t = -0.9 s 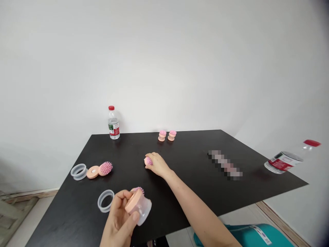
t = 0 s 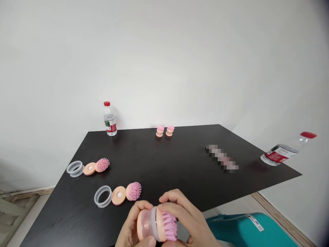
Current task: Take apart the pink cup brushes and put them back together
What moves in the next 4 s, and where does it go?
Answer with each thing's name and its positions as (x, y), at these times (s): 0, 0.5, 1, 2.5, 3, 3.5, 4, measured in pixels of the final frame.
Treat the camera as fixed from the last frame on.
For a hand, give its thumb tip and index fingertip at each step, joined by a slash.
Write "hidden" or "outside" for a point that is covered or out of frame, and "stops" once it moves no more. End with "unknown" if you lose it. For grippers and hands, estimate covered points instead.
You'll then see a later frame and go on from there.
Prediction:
clear plastic brush cup: hidden hidden (147, 216) (144, 207) (143, 213) stops
round peach brush cap: hidden hidden (138, 221) (137, 210) (136, 214) stops
pink bristle brush head: (167, 226) (169, 239) (168, 212) (157, 200) (158, 212) (156, 208) (154, 210)
right hand: (160, 242)/(158, 217) outside/(156, 232) outside/(160, 193) (156, 210)/(157, 198) (158, 218)/(155, 209) (154, 223)/(150, 196) (154, 226)/(149, 197)

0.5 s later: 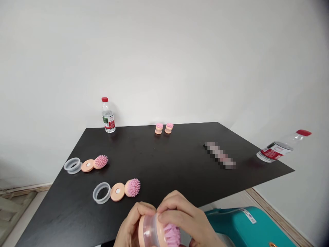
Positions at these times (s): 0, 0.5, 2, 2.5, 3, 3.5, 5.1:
clear plastic brush cup: hidden (146, 212) (144, 202) (143, 208) (142, 206) (141, 207) (147, 130)
round peach brush cap: hidden (137, 216) (137, 205) (136, 209) (136, 206) (135, 207) (147, 134)
pink bristle brush head: (169, 235) (167, 208) (157, 195) (158, 207) (156, 203) (155, 205) (147, 127)
right hand: (158, 245)/(155, 228) (156, 243)/(159, 189) (155, 206)/(156, 194) (157, 214)/(154, 205) (153, 218)/(149, 192) (153, 222)/(148, 193) (146, 129)/(146, 127)

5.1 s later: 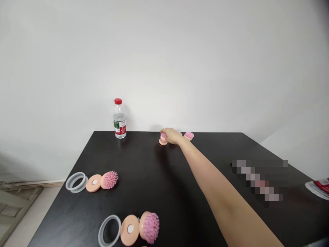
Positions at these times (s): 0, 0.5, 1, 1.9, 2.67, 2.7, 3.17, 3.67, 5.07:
clear plastic brush cup: (77, 182) (77, 182) (77, 182) (83, 210) outside outside outside outside outside
round peach brush cap: (94, 183) (94, 183) (94, 183) (94, 183) (94, 183) (94, 183) (94, 183) (94, 183) (89, 188)
pink bristle brush head: (109, 180) (109, 180) (106, 182) (149, 224) outside outside outside outside outside
right hand: (161, 138)/(161, 134) (156, 139)/(155, 133) (106, 195)/(96, 180) (148, 241)/(144, 213) outside outside outside outside (90, 197)/(78, 195)

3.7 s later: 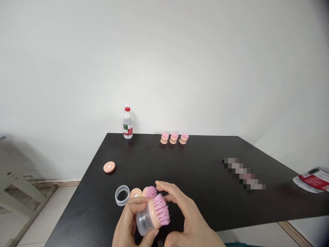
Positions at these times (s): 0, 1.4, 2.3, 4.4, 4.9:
clear plastic brush cup: (144, 220) (107, 201) (134, 205) hidden hidden
round peach brush cap: (109, 167) (106, 170) (145, 205) (165, 217) (168, 221)
pink bristle brush head: (159, 211) (99, 199) (120, 209) hidden hidden
left hand: (154, 226)/(145, 210) (108, 201)/(98, 191) (133, 217)/(129, 195) unknown
right hand: (156, 239)/(156, 193) (109, 173)/(100, 171) (140, 230)/(139, 193) (159, 203)/(156, 223) (159, 206)/(155, 215)

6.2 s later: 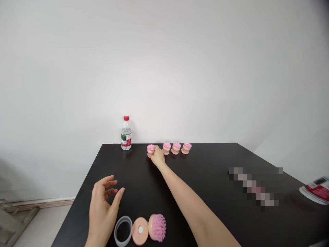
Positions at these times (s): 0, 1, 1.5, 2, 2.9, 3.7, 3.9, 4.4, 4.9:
clear plastic brush cup: (123, 231) (125, 233) (125, 208) (137, 210) (137, 229) (137, 214) (140, 213) (141, 215) (135, 196)
round peach brush cap: (140, 231) (142, 232) (147, 215) (149, 209) (149, 226) (147, 212) (149, 211) (152, 215) (130, 189)
left hand: (121, 186)/(114, 179) (134, 227)/(133, 203) (129, 214)/(128, 202) (148, 217)/(141, 205) (142, 208)/(148, 219) (139, 197)/(146, 208) (144, 203)/(148, 207) (151, 225)/(148, 199) (129, 192)/(131, 182)
right hand: (149, 150)/(152, 147) outside/(139, 222) (142, 231)/(140, 209) (144, 226)/(144, 197) (153, 222)/(142, 229) (149, 221)/(144, 202) (146, 225)/(150, 217) (148, 233)/(149, 209) outside/(152, 218)

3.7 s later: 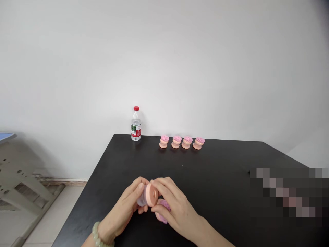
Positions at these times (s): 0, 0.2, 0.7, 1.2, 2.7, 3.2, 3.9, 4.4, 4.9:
clear plastic brush cup: (142, 196) (145, 195) (146, 197) (141, 180) (150, 192) (153, 196) (151, 190) (151, 192) (150, 188)
round peach brush cap: (152, 195) (154, 195) (156, 198) (136, 172) (143, 192) (146, 196) (144, 191) (145, 192) (143, 190)
pink bristle brush head: (162, 211) (162, 211) (162, 211) (166, 211) (164, 194) (166, 198) (162, 187) (163, 191) (160, 186)
left hand: (145, 181)/(151, 192) (150, 187)/(154, 192) (155, 207)/(153, 184) (136, 175)/(137, 167) (151, 199)/(153, 185) (157, 216)/(155, 191) (155, 201)/(150, 182) (156, 206)/(152, 184) (156, 201)/(150, 181)
right hand: (154, 204)/(149, 186) (150, 207)/(155, 201) (152, 213)/(154, 193) (167, 235)/(157, 203) (162, 203)/(158, 186) (158, 196)/(169, 200) (156, 211)/(161, 173) (158, 204)/(156, 179) (159, 202)/(158, 178)

